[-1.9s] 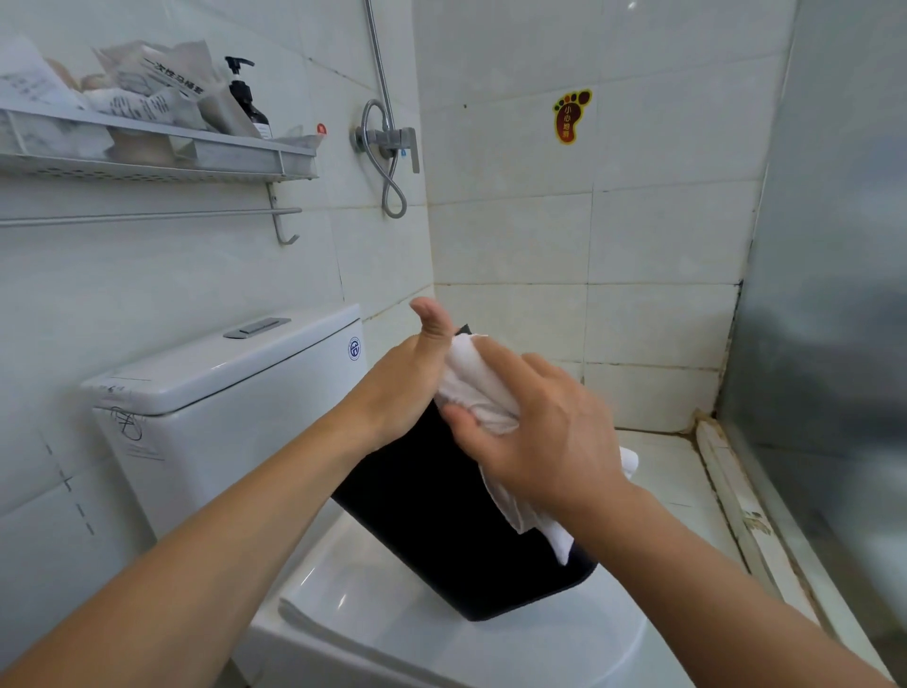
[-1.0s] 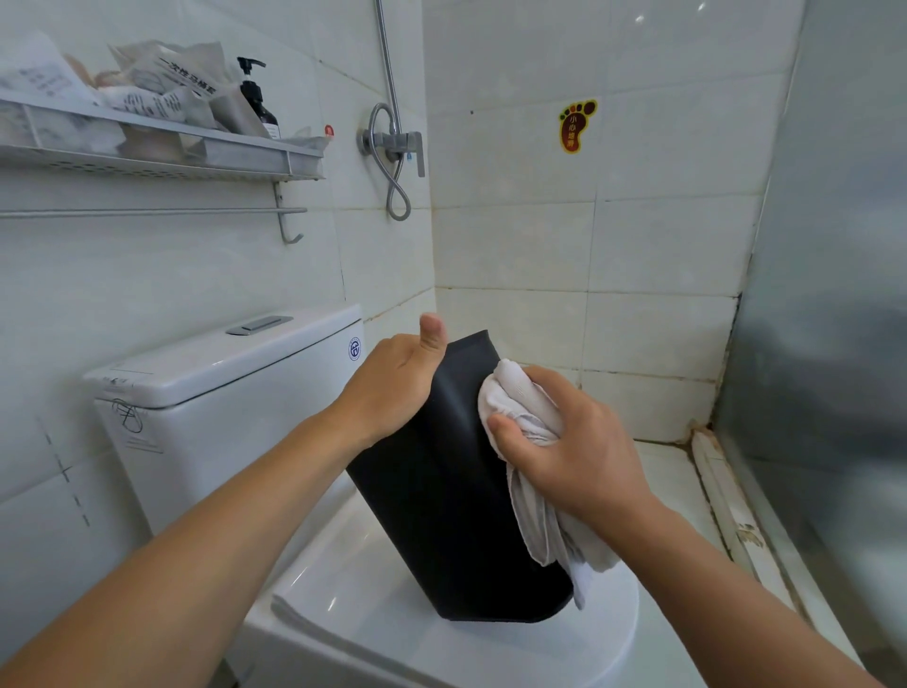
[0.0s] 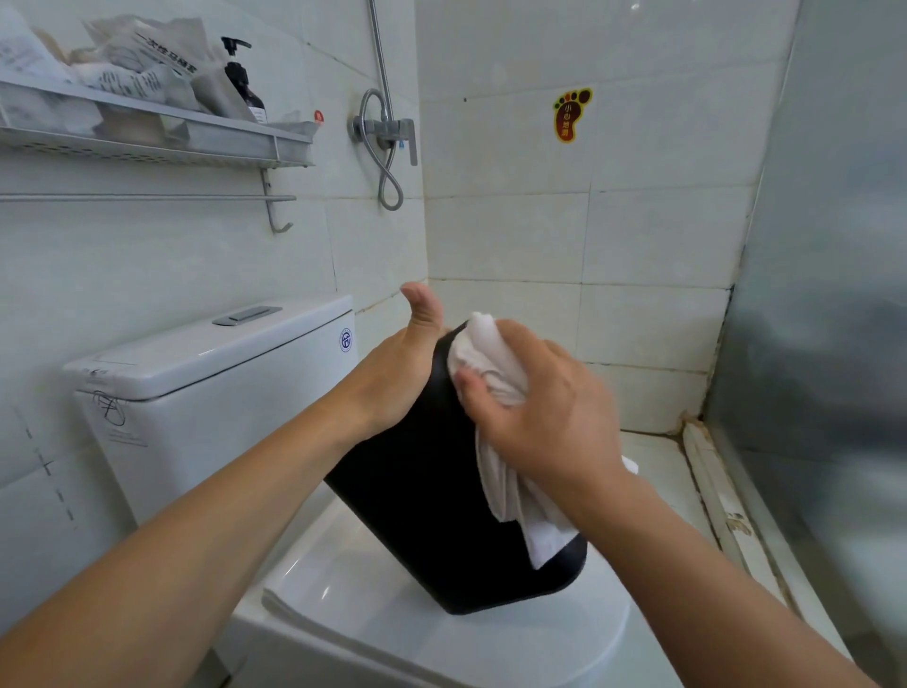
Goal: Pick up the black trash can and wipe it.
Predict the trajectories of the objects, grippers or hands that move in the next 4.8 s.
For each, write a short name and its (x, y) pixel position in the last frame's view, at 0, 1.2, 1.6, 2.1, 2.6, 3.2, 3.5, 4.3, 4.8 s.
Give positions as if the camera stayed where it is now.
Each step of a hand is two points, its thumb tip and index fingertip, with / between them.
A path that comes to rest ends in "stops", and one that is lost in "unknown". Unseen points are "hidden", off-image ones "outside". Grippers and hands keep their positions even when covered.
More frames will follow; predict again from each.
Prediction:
black trash can: (439, 482) (443, 479) (424, 480) (406, 459) (399, 463) (418, 455) (405, 455) (425, 467) (404, 453)
white cloth: (500, 411) (533, 449) (498, 450) (476, 499) (484, 518) (511, 503) (497, 495) (505, 444) (484, 516)
left hand: (431, 273)/(460, 372) (405, 373)/(425, 361) (398, 363)/(406, 356) (381, 345)/(381, 346) (379, 340)/(374, 345) (403, 341)/(406, 342) (421, 356)/(412, 349) (443, 362)/(441, 360) (405, 355)/(401, 353)
right hand: (466, 371)/(492, 330) (508, 427)/(510, 394) (471, 451)/(481, 396) (470, 531)/(463, 465) (476, 551)/(467, 479) (493, 527)/(489, 454) (479, 520)/(479, 451) (477, 452)/(486, 395) (474, 552)/(467, 478)

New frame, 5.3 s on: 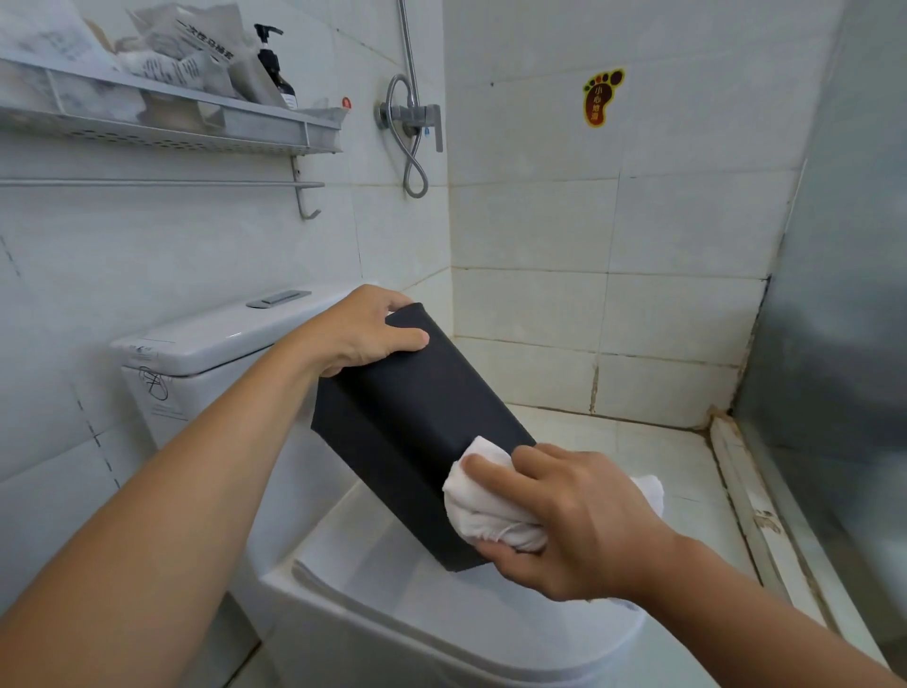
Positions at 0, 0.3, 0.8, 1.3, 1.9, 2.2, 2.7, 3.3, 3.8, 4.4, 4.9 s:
black trash can: (422, 433) (435, 436) (445, 437) (443, 441) (446, 437) (467, 453) (466, 462) (466, 480) (454, 471) (476, 477) (465, 472)
white cloth: (492, 504) (523, 440) (536, 460) (522, 457) (535, 458) (585, 442) (573, 445) (525, 419) (509, 432) (544, 370) (573, 422)
left hand: (422, 336)/(427, 338) (445, 337)/(439, 343) (452, 342)/(437, 336) (438, 347)/(450, 333) (438, 345)/(454, 326) (442, 348)/(461, 330) (447, 354)/(468, 334) (459, 366)/(496, 349) (432, 365)/(475, 340) (478, 364)/(495, 358) (453, 367)/(475, 357)
right hand: (486, 543)/(475, 467) (498, 456)/(503, 398) (518, 470)/(510, 413) (503, 480)/(505, 417) (504, 452)/(512, 398) (555, 370)/(566, 359) (544, 393)/(555, 362) (502, 424)/(528, 357) (490, 442)/(502, 374) (521, 352)/(548, 299) (545, 382)/(556, 346)

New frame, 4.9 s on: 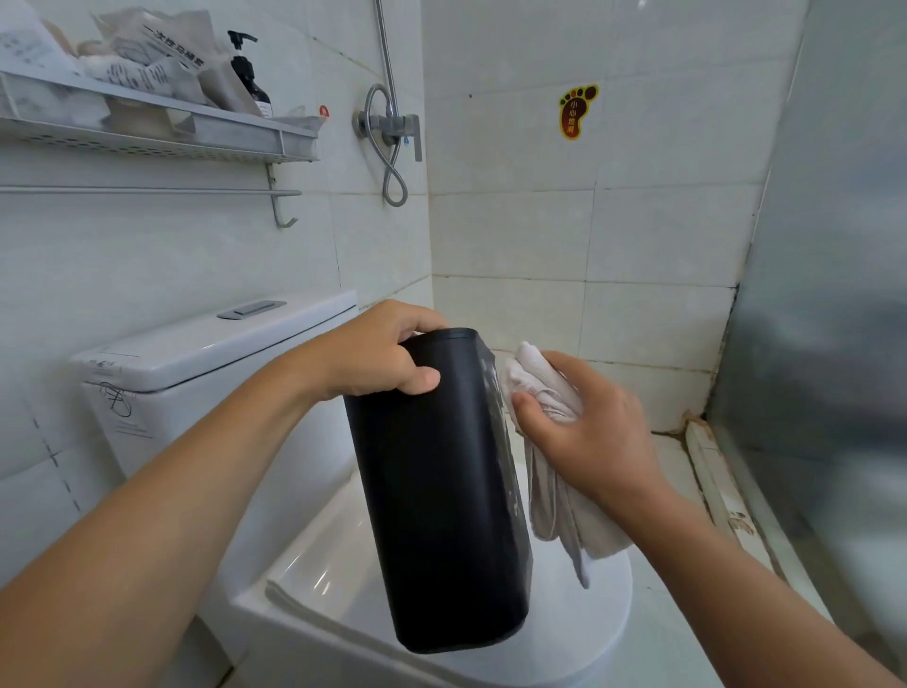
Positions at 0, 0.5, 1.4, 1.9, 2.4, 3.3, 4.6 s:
black trash can: (442, 487) (414, 497) (416, 495) (437, 505) (443, 506) (438, 502) (433, 497)
white cloth: (550, 433) (514, 460) (506, 455) (477, 423) (519, 421) (492, 426) (498, 423)
left hand: (430, 379)/(452, 369) (413, 353)/(380, 351) (411, 367)/(385, 371) (421, 385)/(433, 401) (432, 384)/(434, 396) (436, 385)/(422, 394) (441, 340)/(463, 349)
right hand: (522, 393)/(533, 357) (483, 450)/(490, 398) (480, 453)/(486, 398) (457, 434)/(472, 369) (491, 386)/(504, 346) (471, 416)/(481, 369) (468, 405)/(486, 363)

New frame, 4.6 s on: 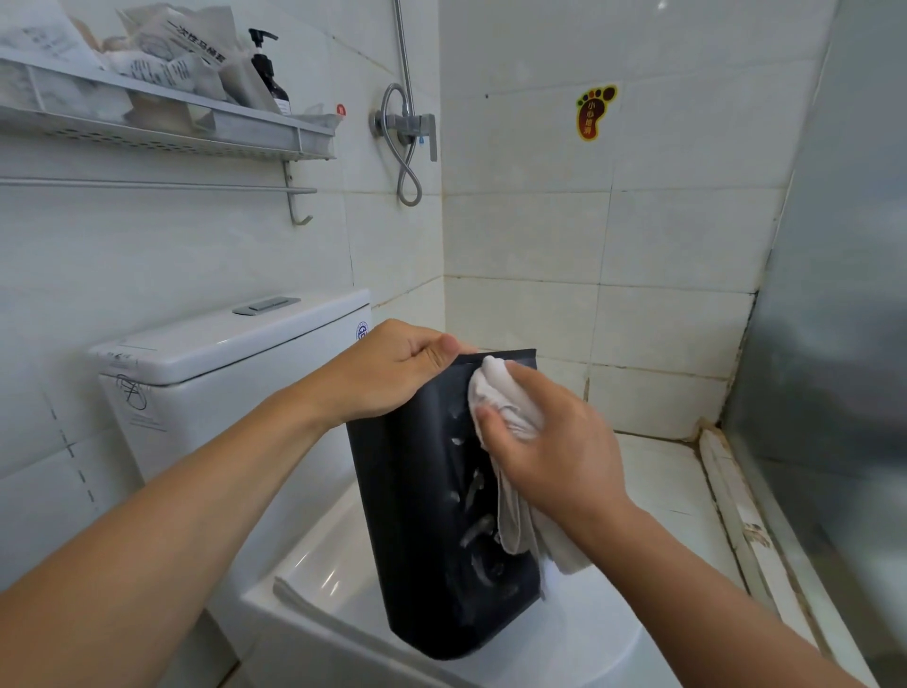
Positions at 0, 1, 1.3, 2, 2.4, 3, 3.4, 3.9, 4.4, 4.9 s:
black trash can: (445, 499) (448, 501) (447, 498) (450, 500) (452, 500) (467, 502) (464, 502) (461, 499) (466, 427) (441, 520)
white cloth: (513, 426) (492, 443) (500, 438) (489, 440) (484, 465) (532, 423) (508, 440) (544, 449) (413, 485) (437, 458)
left hand: (457, 339)/(479, 350) (468, 359)/(475, 358) (457, 351)/(480, 358) (459, 348)/(481, 357) (464, 347)/(486, 354) (488, 346)/(511, 358) (483, 340)/(499, 351) (452, 362)/(479, 344) (470, 354)/(482, 366) (475, 346)/(495, 364)
right hand: (483, 407)/(502, 364) (465, 439)/(484, 390) (473, 428)/(492, 384) (466, 448)/(472, 398) (466, 478)/(464, 430) (508, 398)/(512, 366) (485, 431)/(490, 385) (513, 419)/(514, 394) (411, 528)/(407, 458) (427, 493)/(422, 424)

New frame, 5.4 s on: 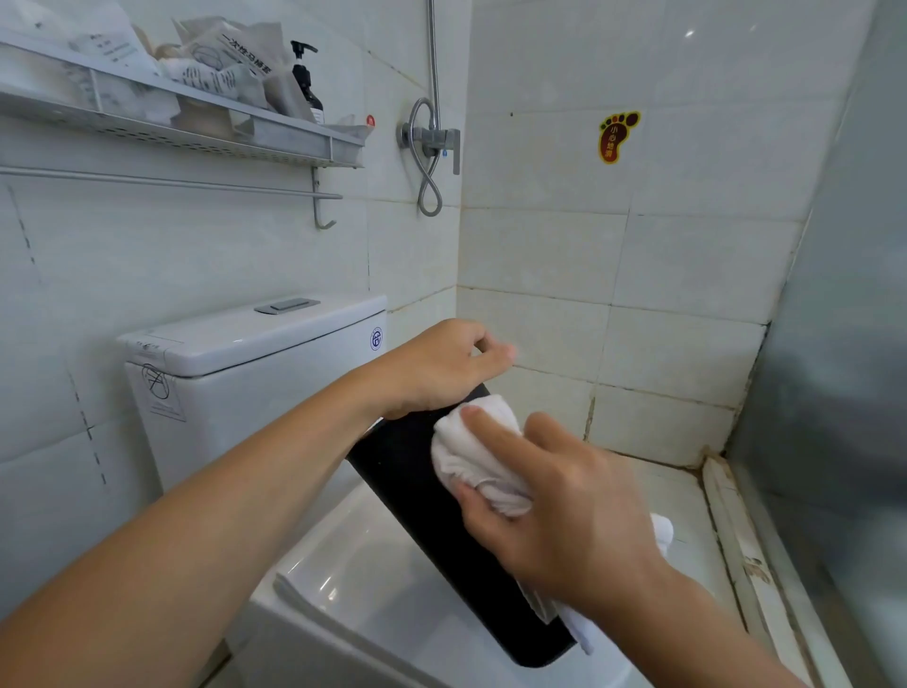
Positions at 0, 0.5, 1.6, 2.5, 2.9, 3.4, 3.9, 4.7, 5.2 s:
black trash can: (451, 518) (481, 460) (510, 440) (477, 533) (479, 539) (469, 512) (460, 512) (447, 503) (442, 505)
white cloth: (482, 461) (403, 515) (433, 475) (525, 455) (515, 443) (544, 480) (515, 481) (500, 481) (489, 492)
left hand: (513, 345)/(499, 365) (543, 310)/(517, 405) (513, 422)/(509, 403) (468, 460)/(515, 380) (467, 475)/(517, 391) (438, 468)/(512, 389) (487, 444)/(502, 418) (445, 444)/(471, 403) (445, 442)/(472, 404)
right hand: (460, 484)/(466, 418) (397, 568)/(386, 490) (425, 521)/(436, 446) (507, 462)/(507, 403) (498, 469)/(494, 403) (521, 454)/(522, 406) (489, 467)/(497, 421) (477, 482)/(487, 437) (471, 495)/(478, 445)

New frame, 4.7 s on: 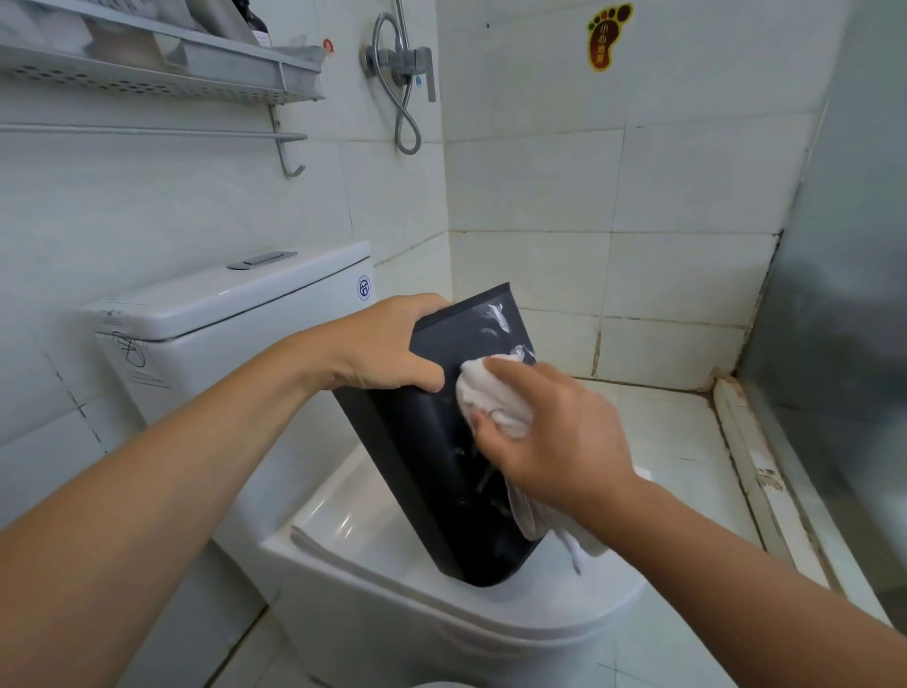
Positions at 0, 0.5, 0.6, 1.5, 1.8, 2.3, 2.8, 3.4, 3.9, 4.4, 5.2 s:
black trash can: (446, 440) (441, 442) (446, 432) (438, 444) (429, 443) (447, 434) (443, 440) (444, 436) (434, 429) (436, 428) (418, 423)
white cloth: (499, 411) (487, 423) (518, 405) (485, 434) (476, 447) (518, 416) (496, 444) (523, 434) (495, 453) (515, 447) (497, 449)
left hand: (438, 380)/(462, 336) (438, 379)/(463, 336) (438, 377)/(461, 336) (443, 380)/(464, 339) (442, 378)/(464, 340) (435, 374)/(461, 338) (435, 379)/(462, 341) (439, 378)/(455, 341) (427, 375)/(448, 340) (428, 376)/(443, 341) (412, 370)/(423, 336)
right hand: (474, 415)/(482, 369) (468, 428)/(473, 377) (488, 393)/(500, 360) (465, 448)/(463, 401) (456, 464)/(457, 416) (489, 407)/(497, 368) (475, 464)/(479, 406) (494, 429)/(503, 387) (479, 468)/(479, 415) (487, 445)/(492, 406) (480, 462)/(481, 420)

